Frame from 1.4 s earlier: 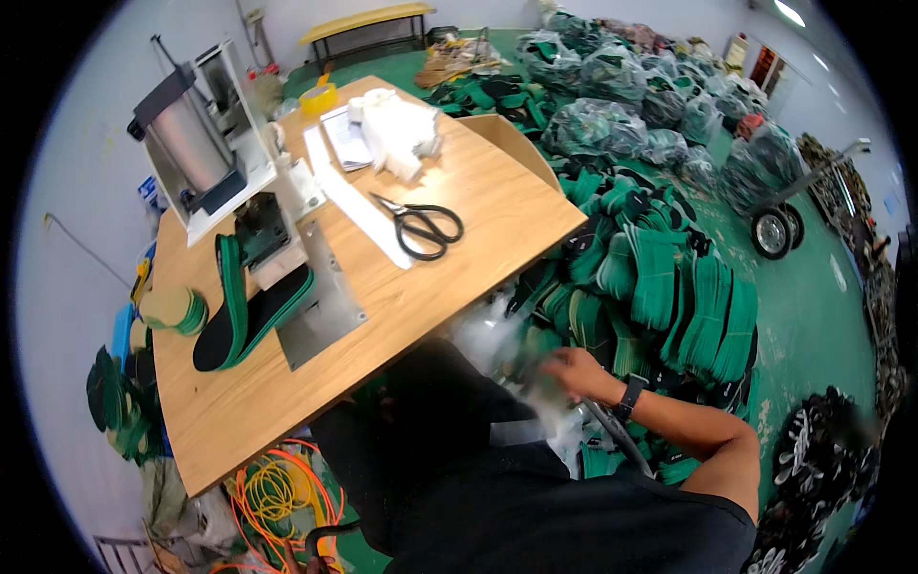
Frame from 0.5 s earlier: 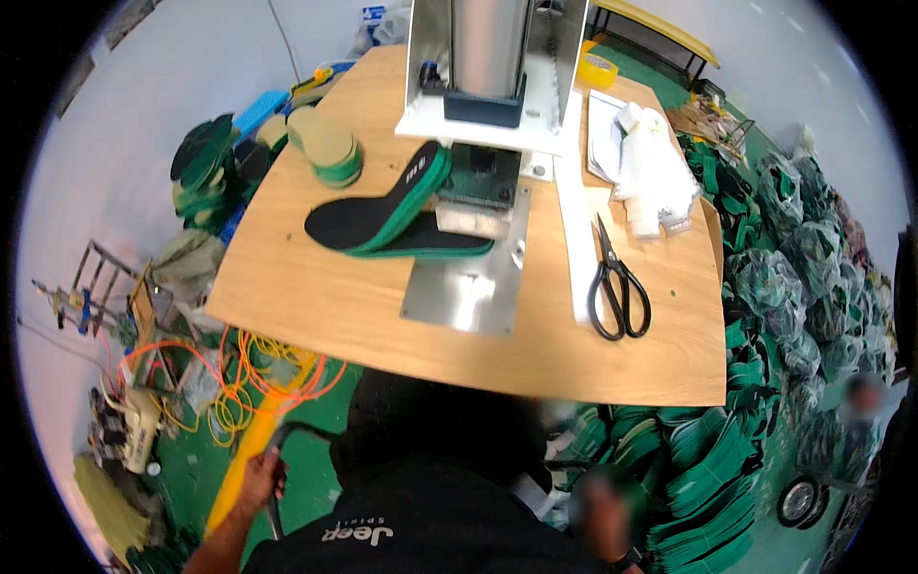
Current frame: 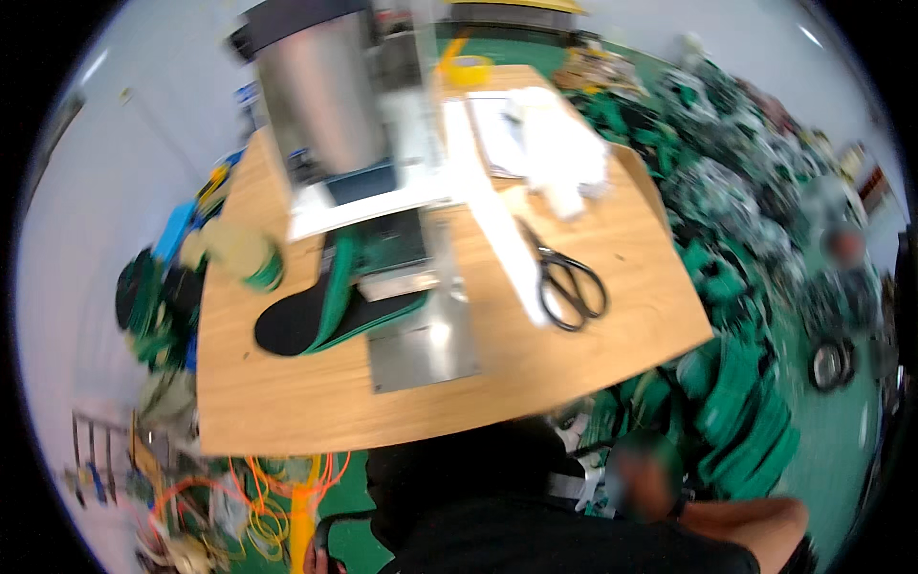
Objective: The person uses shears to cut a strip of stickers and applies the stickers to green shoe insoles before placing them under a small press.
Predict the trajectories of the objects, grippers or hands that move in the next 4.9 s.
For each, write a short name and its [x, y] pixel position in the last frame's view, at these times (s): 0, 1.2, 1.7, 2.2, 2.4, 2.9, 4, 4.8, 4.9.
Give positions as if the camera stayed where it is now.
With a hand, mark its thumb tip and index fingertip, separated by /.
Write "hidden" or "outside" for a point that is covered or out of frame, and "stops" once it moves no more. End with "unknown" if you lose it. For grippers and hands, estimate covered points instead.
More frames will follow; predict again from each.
translucent sticker strip: [495, 230] [495, 230] [495, 230] [495, 230] [495, 230] [495, 230] [527, 235] [514, 331] [516, 362]
chair with black armrests: [595, 449] [627, 453] [622, 451] [623, 433] [612, 417] [615, 514] stops
left hand: [318, 542]/[313, 521] [354, 343]/[358, 328] [333, 349]/[337, 335] [307, 349]/[312, 340] [291, 401]/[294, 391] [272, 478]/[272, 472] [499, 326]/[513, 313] [492, 306]/[526, 329] [502, 326]/[539, 318]
right hand: [620, 467]/[619, 468] [625, 459]/[622, 482] [622, 451]/[626, 465] [615, 449]/[627, 468] [613, 428]/[621, 449] [641, 373]/[656, 358] [509, 174]/[520, 175] [529, 354]/[539, 371] [536, 424]/[541, 434]

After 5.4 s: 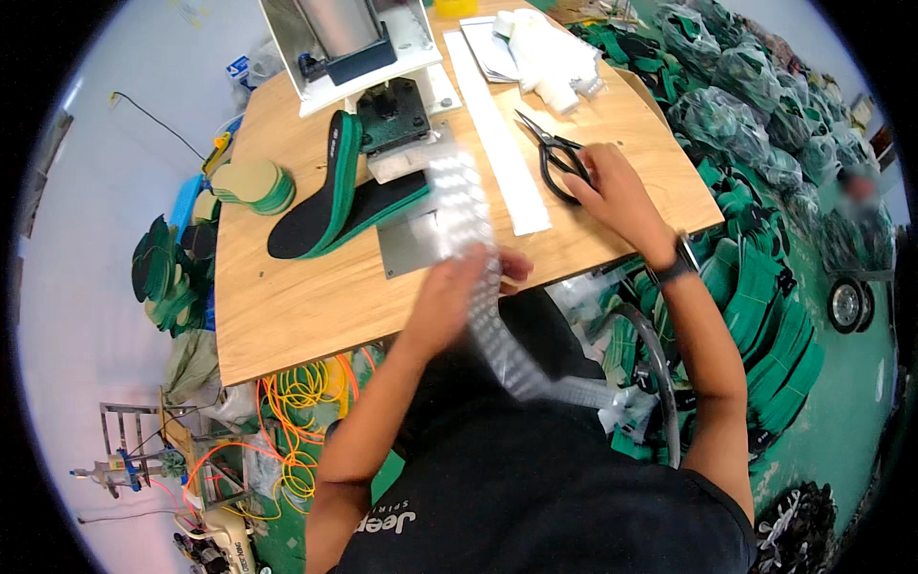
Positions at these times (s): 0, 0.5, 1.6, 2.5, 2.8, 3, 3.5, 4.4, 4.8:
black shears: [555, 155] [639, 183] [568, 299] [545, 303] [542, 303] [546, 305] [552, 320] [598, 166] [606, 167]
translucent sticker strip: [483, 294] [537, 278] [481, 322] [487, 328] [489, 330] [491, 335] [490, 325] [551, 319] [485, 320]
left hand: [470, 241]/[504, 246] [525, 210]/[547, 229] [435, 263]/[449, 260] [460, 269]/[469, 274] [468, 275]/[475, 280] [467, 276]/[474, 282] [469, 286]/[474, 301] [530, 317]/[534, 309] [375, 277]/[320, 222]
right hand: [573, 184]/[588, 176] [625, 182]/[642, 156] [547, 359]/[537, 280] [534, 356]/[516, 293] [529, 336]/[517, 301] [531, 350]/[522, 300] [538, 370]/[529, 311] [576, 219]/[584, 175] [478, 337]/[483, 328]

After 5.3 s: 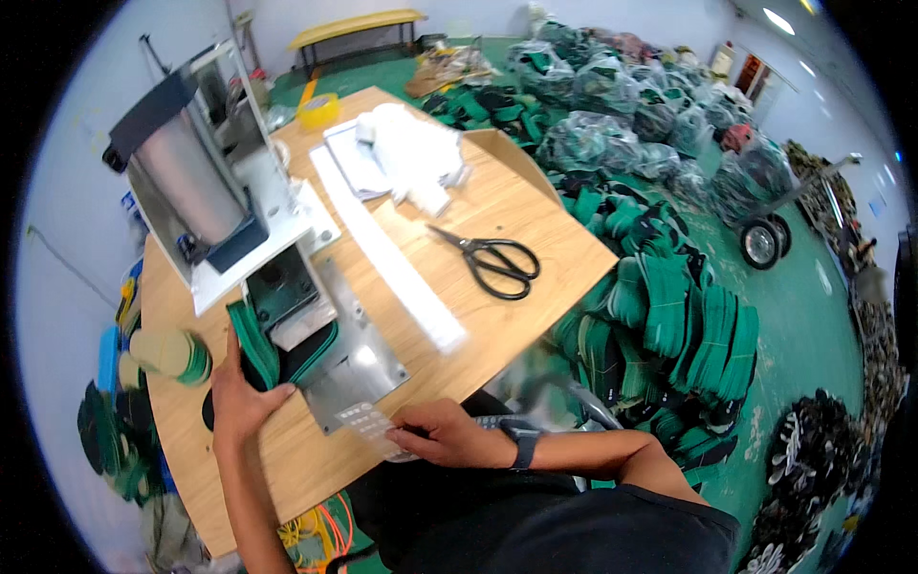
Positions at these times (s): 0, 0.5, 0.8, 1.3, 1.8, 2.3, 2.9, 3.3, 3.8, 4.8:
translucent sticker strip: [373, 428] [366, 423] [362, 433] [298, 424] [284, 451] [325, 483] [331, 495] [357, 432] [338, 424] [351, 398]
stack of green and black insoles: [270, 359] [269, 354] [251, 363] [232, 366] [228, 366] [229, 383] [226, 386] [231, 378] [229, 379] [247, 370]
left hand: [287, 390]/[238, 324] [272, 381]/[253, 348] [242, 383]/[232, 351] [229, 393]/[218, 359] [244, 384]/[228, 349] [226, 395]/[219, 360] [228, 378]/[222, 358] [228, 372]/[227, 361] [239, 381]/[226, 358] [255, 374]/[231, 339]
right hand: [394, 436]/[399, 430] [384, 430]/[384, 428] [380, 436]/[381, 432] [315, 433]/[321, 432] [243, 417]/[252, 416] [334, 474]/[339, 470] [335, 482]/[336, 485] [348, 405]/[358, 417] [343, 409]/[355, 420] [346, 368]/[369, 387]

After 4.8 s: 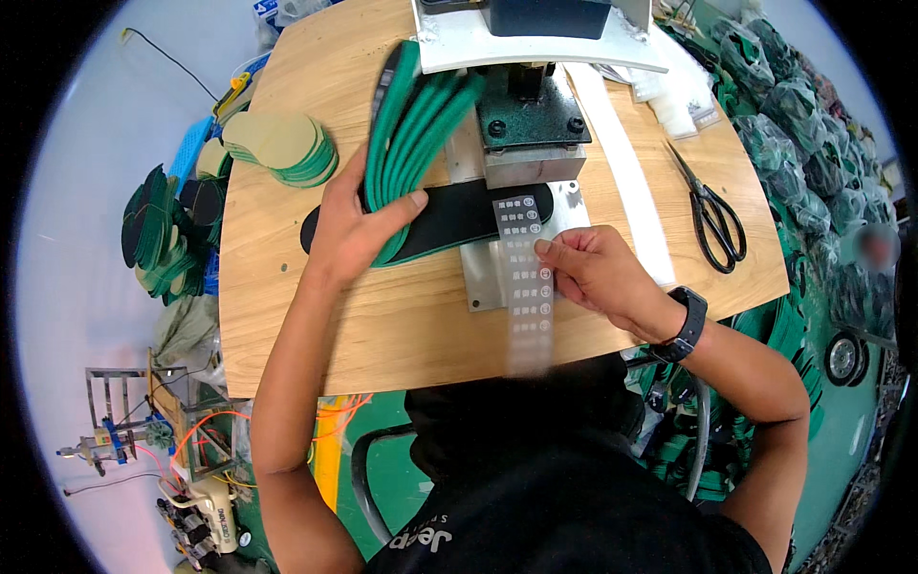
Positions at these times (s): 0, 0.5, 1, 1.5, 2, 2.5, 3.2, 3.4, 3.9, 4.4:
stack of green and black insoles: [404, 189] [398, 187] [390, 185] [393, 189] [382, 193] [401, 196] [408, 193] [408, 194] [414, 196] [427, 194]
left hand: [418, 199]/[394, 143] [395, 196]/[386, 159] [408, 195]/[398, 177] [409, 202]/[400, 173] [401, 206]/[392, 181] [415, 208]/[403, 171] [419, 209]/[407, 169] [417, 210]/[408, 168] [427, 215]/[411, 164] [432, 215]/[416, 165]
right hand: [538, 243]/[555, 278] [528, 236]/[537, 265] [534, 242]/[549, 275] [539, 243]/[558, 277] [540, 247]/[553, 279] [535, 244]/[551, 278] stops

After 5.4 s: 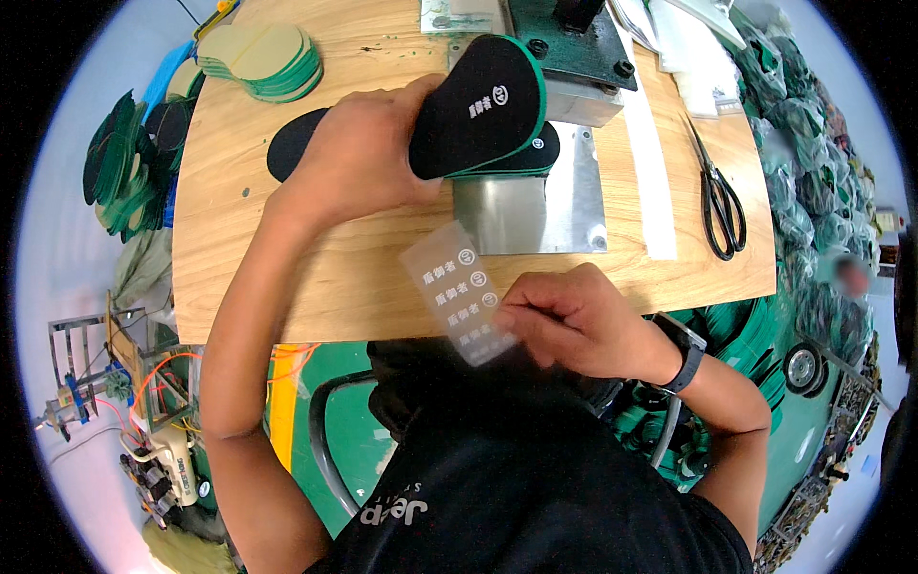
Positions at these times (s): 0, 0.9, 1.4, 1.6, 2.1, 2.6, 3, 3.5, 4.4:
translucent sticker strip: [459, 294] [485, 267] [496, 257] [492, 233] [517, 221] [517, 225] [518, 222] [520, 223] [517, 238]
stack of green and black insoles: [452, 132] [366, 112] [345, 112] [337, 101] [366, 106] [361, 113] [358, 106] [356, 116] [366, 118]
left hand: [435, 178]/[432, 83] [351, 135]/[348, 82] [354, 125]/[339, 77] [353, 115]/[341, 73] [367, 128]/[346, 38] [358, 136]/[343, 64] [371, 126]/[359, 60] [368, 130]/[354, 76] [366, 140]/[355, 89]
right hand: [504, 317]/[508, 330] [511, 280]/[524, 317] [515, 227]/[508, 246] [526, 223]/[515, 234] [530, 185]/[537, 213] [533, 184]/[540, 218] [532, 190]/[542, 223] stops

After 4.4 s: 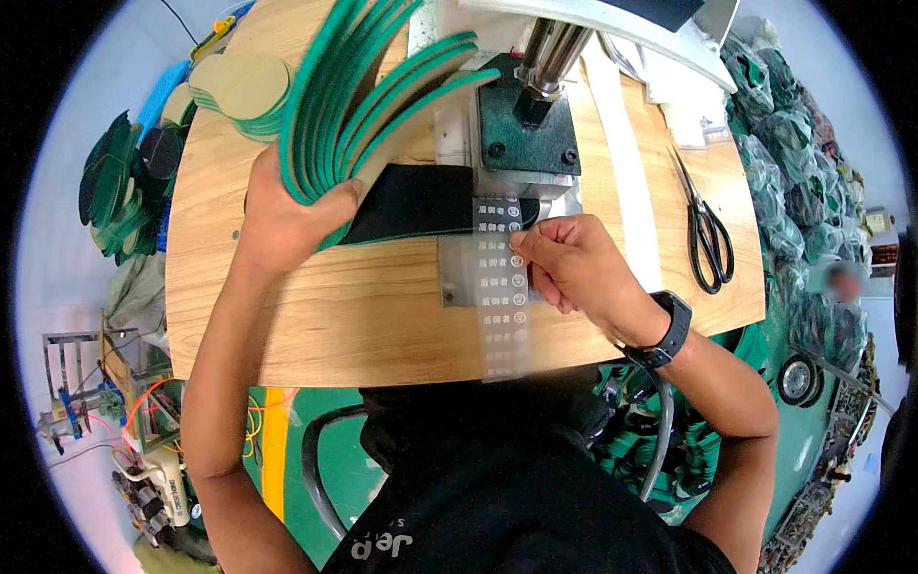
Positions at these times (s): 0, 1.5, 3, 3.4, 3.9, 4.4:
translucent sticker strip: [502, 284] [505, 273] [532, 279] [514, 273] [508, 273] [512, 282]
stack of green and black insoles: [351, 165] [404, 153] [341, 147] [344, 147] [351, 150] [357, 154]
left hand: [351, 188]/[340, 133] [397, 197]/[395, 106] [344, 171]/[332, 104] [345, 172]/[340, 107] [352, 167]/[344, 101] [362, 173]/[355, 105]
right hand: [516, 234]/[528, 274] [527, 239]/[528, 264] [557, 220]/[556, 241] [529, 224]/[539, 252] [521, 224]/[532, 252] [522, 228]/[533, 256]

